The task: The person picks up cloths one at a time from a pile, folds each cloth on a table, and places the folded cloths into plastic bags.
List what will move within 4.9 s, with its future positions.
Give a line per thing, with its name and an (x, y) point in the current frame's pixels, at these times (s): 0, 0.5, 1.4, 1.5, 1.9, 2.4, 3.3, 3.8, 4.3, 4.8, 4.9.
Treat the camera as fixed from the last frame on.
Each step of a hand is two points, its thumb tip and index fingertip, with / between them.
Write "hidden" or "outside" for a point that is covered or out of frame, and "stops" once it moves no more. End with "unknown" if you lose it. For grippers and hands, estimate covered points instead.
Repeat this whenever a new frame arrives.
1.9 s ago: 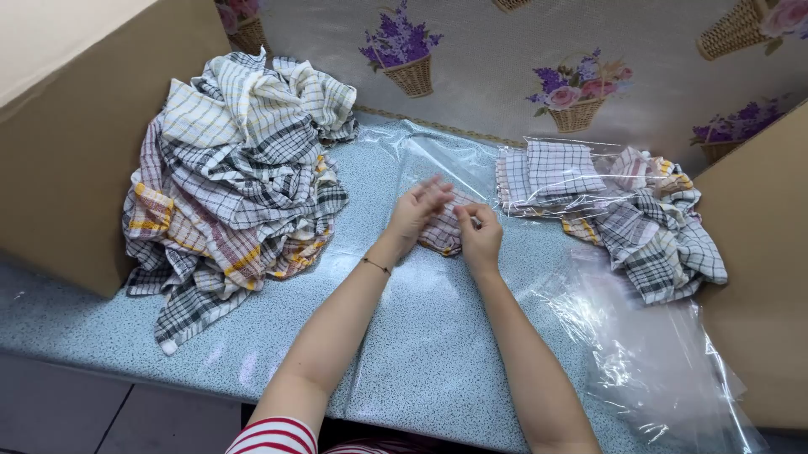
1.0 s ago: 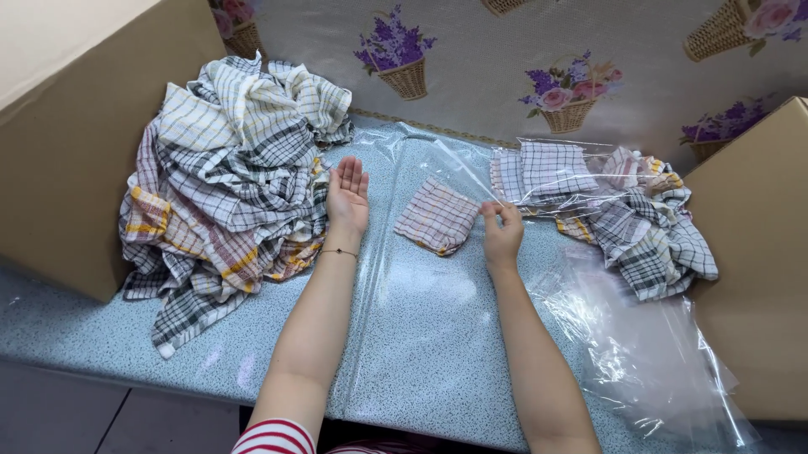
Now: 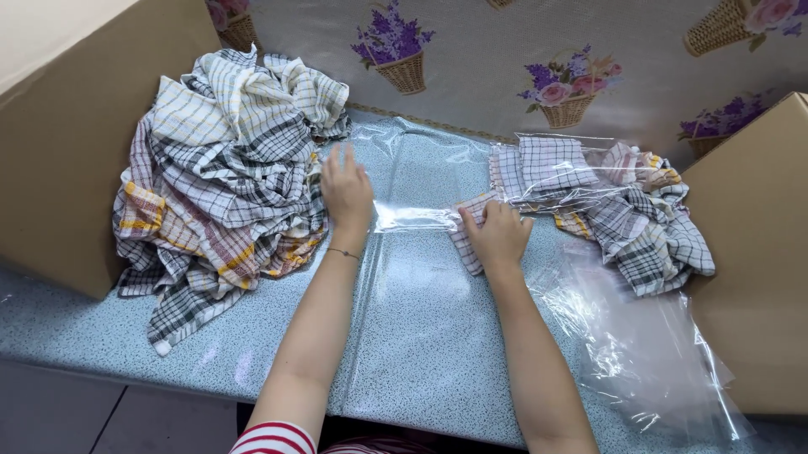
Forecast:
pink plaid cloth with orange stripe: (481, 228) (480, 213) (452, 216) (453, 212) (451, 208) (451, 207) (452, 214) (473, 202) (472, 201) (447, 210) (448, 211)
clear plastic bag: (410, 212) (390, 182) (399, 183) (399, 183) (399, 183) (399, 183) (399, 183) (400, 183) (404, 177) (402, 170) (402, 169)
left hand: (357, 165)/(348, 144) (405, 191)/(401, 172) (423, 220)/(440, 200) (423, 219)/(433, 206) (424, 206)/(425, 203) (422, 216)/(433, 207) (422, 190)/(419, 183) (419, 209)/(416, 209) (418, 194)/(416, 199) (426, 185)/(422, 192) (423, 184)/(419, 191)
right hand: (459, 207)/(483, 220) (445, 228)/(469, 208) (437, 237)/(444, 227) (430, 242)/(442, 213) (446, 234)/(459, 202) (444, 237)/(448, 210) (459, 217)/(475, 195) (483, 207)/(496, 188) (484, 210)/(493, 190) (461, 219)/(461, 207) (462, 219)/(461, 208)

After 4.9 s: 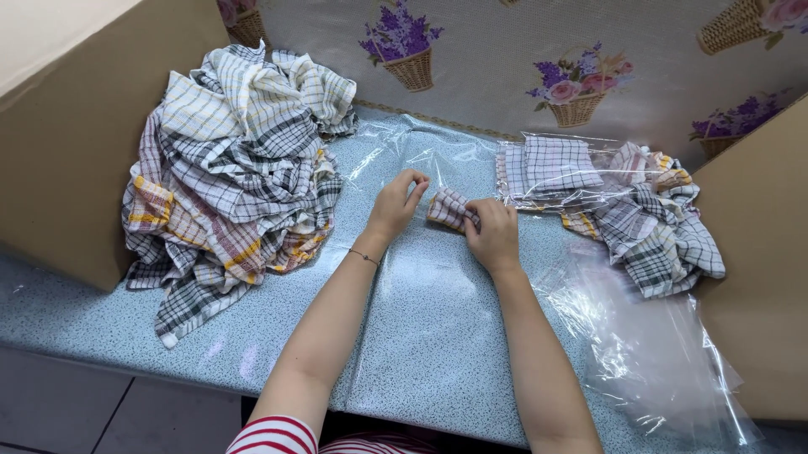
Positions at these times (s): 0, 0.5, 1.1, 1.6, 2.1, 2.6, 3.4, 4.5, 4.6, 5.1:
pink plaid cloth with orange stripe: (452, 211) (454, 209) (455, 230) (462, 219) (467, 219) (463, 230) (463, 199) (459, 180) stops
clear plastic bag: (407, 168) (413, 168) (424, 168) (435, 169) (446, 176) (454, 184) (457, 197) (452, 195) (451, 197) (457, 207)
left hand: (428, 183)/(423, 190) (444, 195)/(437, 197) (443, 197)/(439, 199) (433, 215)/(442, 184) (437, 209)/(447, 183) (444, 207)/(459, 188) (446, 210)/(462, 192) (452, 208)/(460, 189) (446, 198)/(451, 173) (447, 208)/(451, 193)
right hand: (466, 218)/(465, 208) (450, 219)/(462, 207) (451, 240)/(442, 250) (452, 225)/(449, 210) (433, 233)/(436, 209) (431, 235)/(439, 213) (434, 201)/(429, 174) (430, 188)/(431, 160) (429, 191)/(431, 163) (442, 240)/(452, 222)

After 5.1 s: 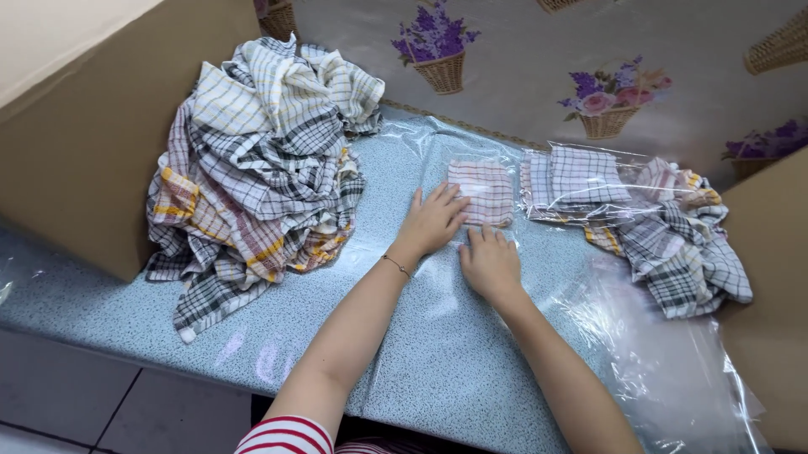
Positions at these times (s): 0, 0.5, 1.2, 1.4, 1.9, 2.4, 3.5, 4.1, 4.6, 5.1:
pink plaid cloth with orange stripe: (481, 193) (481, 200) (470, 221) (466, 216) (476, 213) (502, 201) (501, 215) (609, 179) (621, 179) (616, 186)
clear plastic bag: (477, 214) (479, 217) (479, 225) (478, 220) (494, 217) (501, 217) (501, 215) (642, 177) (635, 181) (628, 187)
left hand: (467, 215)/(471, 199) (449, 204)/(460, 185) (482, 228)/(469, 200) (485, 226)/(462, 197) (493, 247)/(498, 231) (493, 219)/(509, 206) (467, 193)/(469, 194) (445, 184)/(453, 177) (447, 188)/(456, 181) (476, 210)/(480, 207)
right hand: (459, 246)/(469, 229) (482, 245)/(484, 228) (524, 222)/(543, 224) (516, 226)/(528, 239) (552, 216)/(544, 232) (494, 216)/(501, 202) (544, 208)/(537, 191) (622, 210)/(610, 213) (691, 199)/(691, 191) (574, 168)/(596, 162)

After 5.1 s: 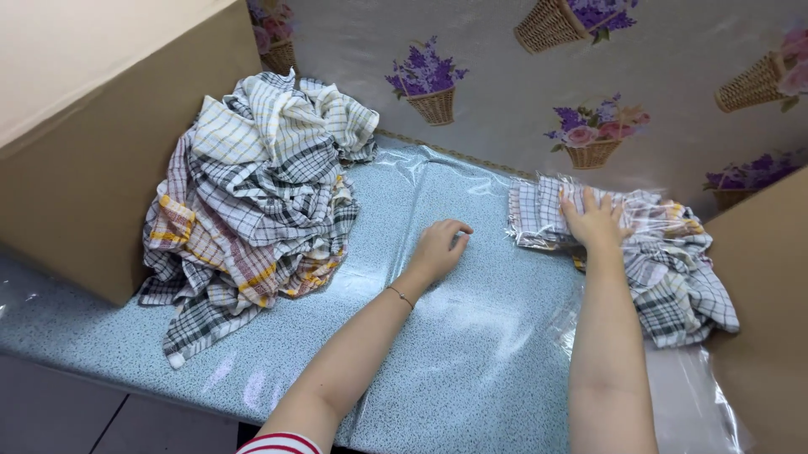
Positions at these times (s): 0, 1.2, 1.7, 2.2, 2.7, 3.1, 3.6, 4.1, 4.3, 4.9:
white cloth with dark green plaid borders: (288, 129) (288, 129) (280, 128) (403, 175) (458, 256) (456, 246) (453, 251) (462, 251) (457, 248) (454, 252)
white and gray plaid cloth: (351, 126) (351, 126) (351, 126) (370, 121) (384, 173) (356, 152) (349, 164) (356, 172) stops
left hand: (468, 236)/(472, 233) (426, 206)/(429, 203) (285, 112)/(289, 114) (442, 174)/(442, 181) (481, 236)/(476, 237) (368, 182)/(379, 163) (391, 187)/(367, 170) (460, 248)/(465, 223) (451, 240)/(454, 222) (437, 216)/(431, 233)
right hand: (563, 195)/(585, 189) (454, 249)/(454, 236) (465, 243)/(462, 233) (500, 234)/(500, 220) (483, 236)/(477, 228) (465, 246)/(467, 232) (472, 245)/(467, 236) (477, 240)/(473, 238) (476, 240)/(471, 239) (486, 238)/(481, 238)

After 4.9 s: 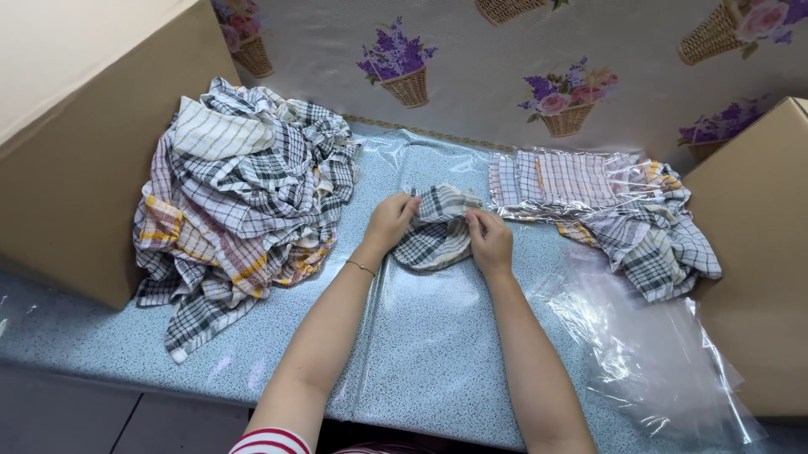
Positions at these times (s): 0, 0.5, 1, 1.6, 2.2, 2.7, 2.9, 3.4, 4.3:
white cloth with dark green plaid borders: (438, 228) (435, 228) (432, 225) (444, 231) (453, 229) (452, 230) (450, 226) (451, 225) (457, 232)
left hand: (420, 196)/(416, 215) (409, 208)/(405, 205) (404, 198)/(403, 200) (452, 212)/(453, 210) (447, 217)/(445, 215) (424, 206)/(421, 205) (404, 195)/(401, 194) (407, 201)/(401, 190) (451, 210)/(457, 202)
right hand: (470, 213)/(465, 214) (456, 222)/(454, 224) (456, 222)/(452, 223) (453, 219)/(464, 201) (505, 209)/(503, 206) (541, 210)/(543, 206) (547, 212)/(550, 208) (563, 219)/(565, 214) (486, 210)/(496, 195)

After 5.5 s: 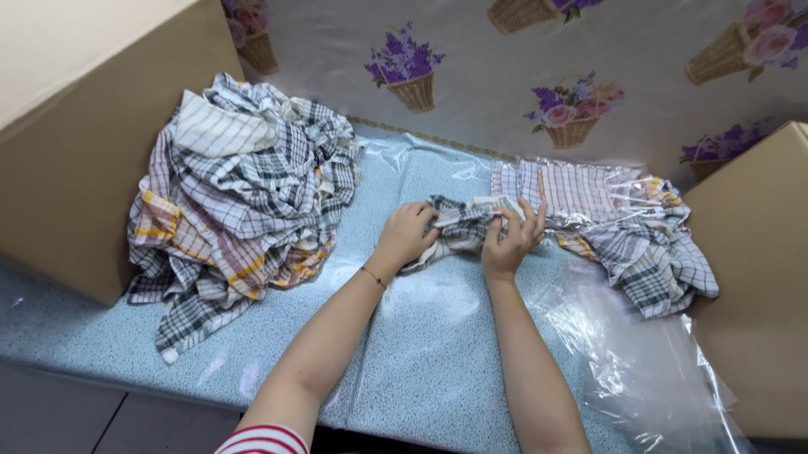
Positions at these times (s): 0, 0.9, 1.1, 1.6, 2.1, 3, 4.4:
white cloth with dark green plaid borders: (462, 226) (457, 214) (456, 215) (458, 214) (460, 219) (438, 219) (439, 277)
left hand: (439, 229)/(437, 215) (434, 225)/(405, 194) (432, 224)/(405, 193) (431, 225)/(407, 194) (447, 228)/(407, 196) (384, 195)/(388, 185) (386, 197)/(390, 191)
right hand: (499, 216)/(495, 212) (496, 215)/(493, 212) (494, 215)/(492, 212) (494, 218)/(491, 213) (503, 219)/(501, 215) (508, 221)/(504, 216) (503, 227)/(504, 226)

